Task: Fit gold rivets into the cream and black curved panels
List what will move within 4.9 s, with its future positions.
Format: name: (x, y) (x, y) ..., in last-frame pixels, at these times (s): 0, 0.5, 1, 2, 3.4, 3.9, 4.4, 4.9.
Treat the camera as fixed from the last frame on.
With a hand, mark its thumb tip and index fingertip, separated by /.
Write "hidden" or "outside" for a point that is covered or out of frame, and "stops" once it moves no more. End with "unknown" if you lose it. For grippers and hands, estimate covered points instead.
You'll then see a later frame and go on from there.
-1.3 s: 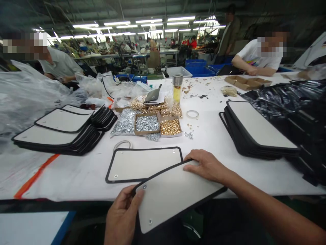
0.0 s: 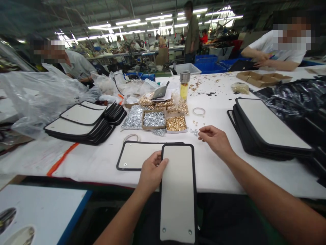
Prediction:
cream panel with black trim: (178, 192) (178, 202) (177, 201) (176, 196) (177, 196) (179, 193) (179, 193) (174, 188)
left hand: (168, 159)/(168, 155) (166, 170)/(172, 169) (167, 173)/(171, 172) (164, 162)/(165, 163) (163, 163)/(166, 162) (163, 164)/(165, 165) (165, 169)/(168, 166) (164, 174)/(168, 171)
right hand: (199, 131)/(199, 131) (176, 174)/(174, 176) (177, 177)/(178, 179) (165, 164)/(164, 164) (166, 162)/(167, 159) (166, 161)/(166, 163) (171, 166)/(169, 166) (174, 167)/(169, 168)

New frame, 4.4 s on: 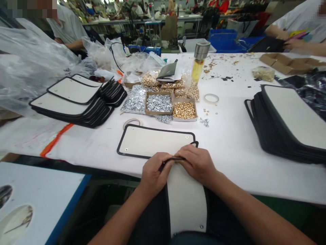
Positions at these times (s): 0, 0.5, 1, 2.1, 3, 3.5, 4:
cream panel with black trim: (186, 191) (182, 186) (184, 186) (185, 184) (170, 174) (187, 189) (206, 167)
left hand: (171, 162)/(174, 159) (169, 168)/(175, 166) (170, 168)/(175, 165) (169, 167)/(174, 164) (149, 146)/(142, 142) (159, 158)/(154, 148) (168, 144)/(166, 143)
right hand: (178, 159)/(175, 158) (182, 161)/(176, 162) (182, 163)/(175, 166) (178, 163)/(176, 163) (210, 126)/(209, 127) (209, 126)/(207, 127) (184, 166)/(182, 167)

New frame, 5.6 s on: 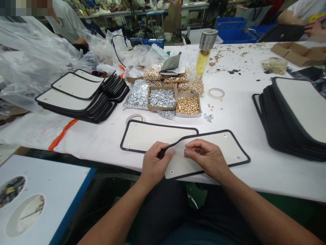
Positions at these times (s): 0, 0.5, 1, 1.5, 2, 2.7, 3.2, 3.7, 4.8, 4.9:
cream panel with black trim: (208, 154) (205, 156) (207, 156) (206, 156) (207, 155) (211, 156) (157, 141) (149, 138) (146, 128) (146, 128)
cream panel with black trim and brown back: (305, 109) (305, 109) (305, 109) (305, 109) (305, 109) (305, 109) (305, 109) (293, 106) (178, 168) (176, 168)
left hand: (173, 151)/(173, 150) (171, 149)/(170, 152) (170, 149)/(169, 151) (171, 150)/(172, 152) (170, 153)/(172, 151) (173, 158)/(172, 152) (129, 130)/(128, 129) (163, 156)/(164, 142) (145, 152)/(149, 142) (153, 150)/(153, 143)
right hand: (184, 153)/(185, 148) (174, 149)/(172, 149) (173, 149)/(173, 150) (173, 149)/(173, 137) (174, 150)/(174, 150) (176, 150)/(174, 151) (200, 146)/(198, 140) (288, 125)/(299, 115) (226, 172)/(217, 175) (221, 154)/(217, 155)

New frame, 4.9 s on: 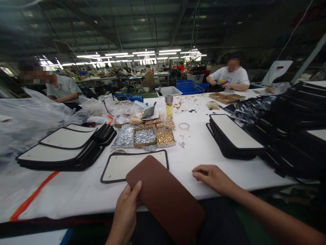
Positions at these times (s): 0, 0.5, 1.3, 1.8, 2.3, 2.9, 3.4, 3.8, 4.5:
cream panel with black trim and brown back: (166, 197) (151, 201) (181, 201) (184, 204) (185, 209) (186, 208) (182, 204) stops
left hand: (142, 179)/(142, 175) (135, 174)/(125, 165) (174, 170)/(163, 163) (172, 180)/(169, 170) (176, 188)/(179, 188) (176, 189)/(181, 184) (169, 177)/(169, 178) (166, 174)/(167, 176) (165, 174)/(168, 174)
right hand: (193, 170)/(193, 173) (185, 141)/(186, 140) (194, 169)/(196, 175) (185, 186)/(185, 183) (184, 183)/(182, 185) (183, 189)/(184, 192) (173, 176)/(172, 176) (167, 175)/(165, 174) (167, 174)/(168, 174)

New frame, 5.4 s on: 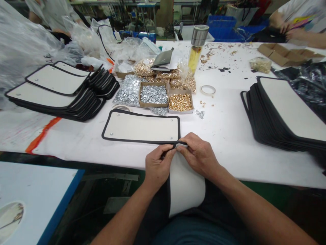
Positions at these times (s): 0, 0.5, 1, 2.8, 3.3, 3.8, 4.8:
cream panel with black trim and brown back: (186, 177) (188, 178) (187, 175) (174, 170) (213, 185) (207, 169) (218, 174)
left hand: (175, 150)/(175, 148) (178, 154)/(178, 150) (176, 160)/(179, 161) (180, 171)/(171, 161) (174, 165)/(168, 152) (171, 150)/(169, 147) (171, 164)/(175, 168)
right hand: (179, 146)/(177, 145) (182, 151)/(180, 150) (182, 155)/(178, 156) unknown

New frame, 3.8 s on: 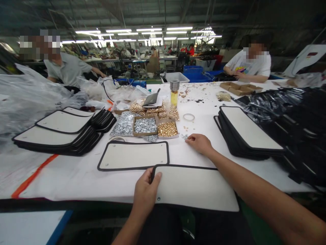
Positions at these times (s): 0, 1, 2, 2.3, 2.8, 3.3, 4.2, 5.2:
cream panel with black trim and brown back: (195, 187) (202, 189) (200, 187) (200, 185) (198, 183) (197, 183) (199, 181) (195, 177)
left hand: (162, 172)/(161, 171) (163, 187)/(167, 191) (166, 181)/(166, 183) (167, 175)/(168, 176) (167, 177)/(167, 180) (167, 178)/(167, 182) (165, 184)/(167, 183) (167, 188)/(167, 186)
right hand: (187, 139)/(189, 138) (178, 188)/(178, 184) (176, 184)/(175, 182) (172, 176)/(172, 176) (169, 177)/(166, 178) (168, 178)/(168, 178) (169, 180)/(169, 181) (171, 184)/(167, 183)

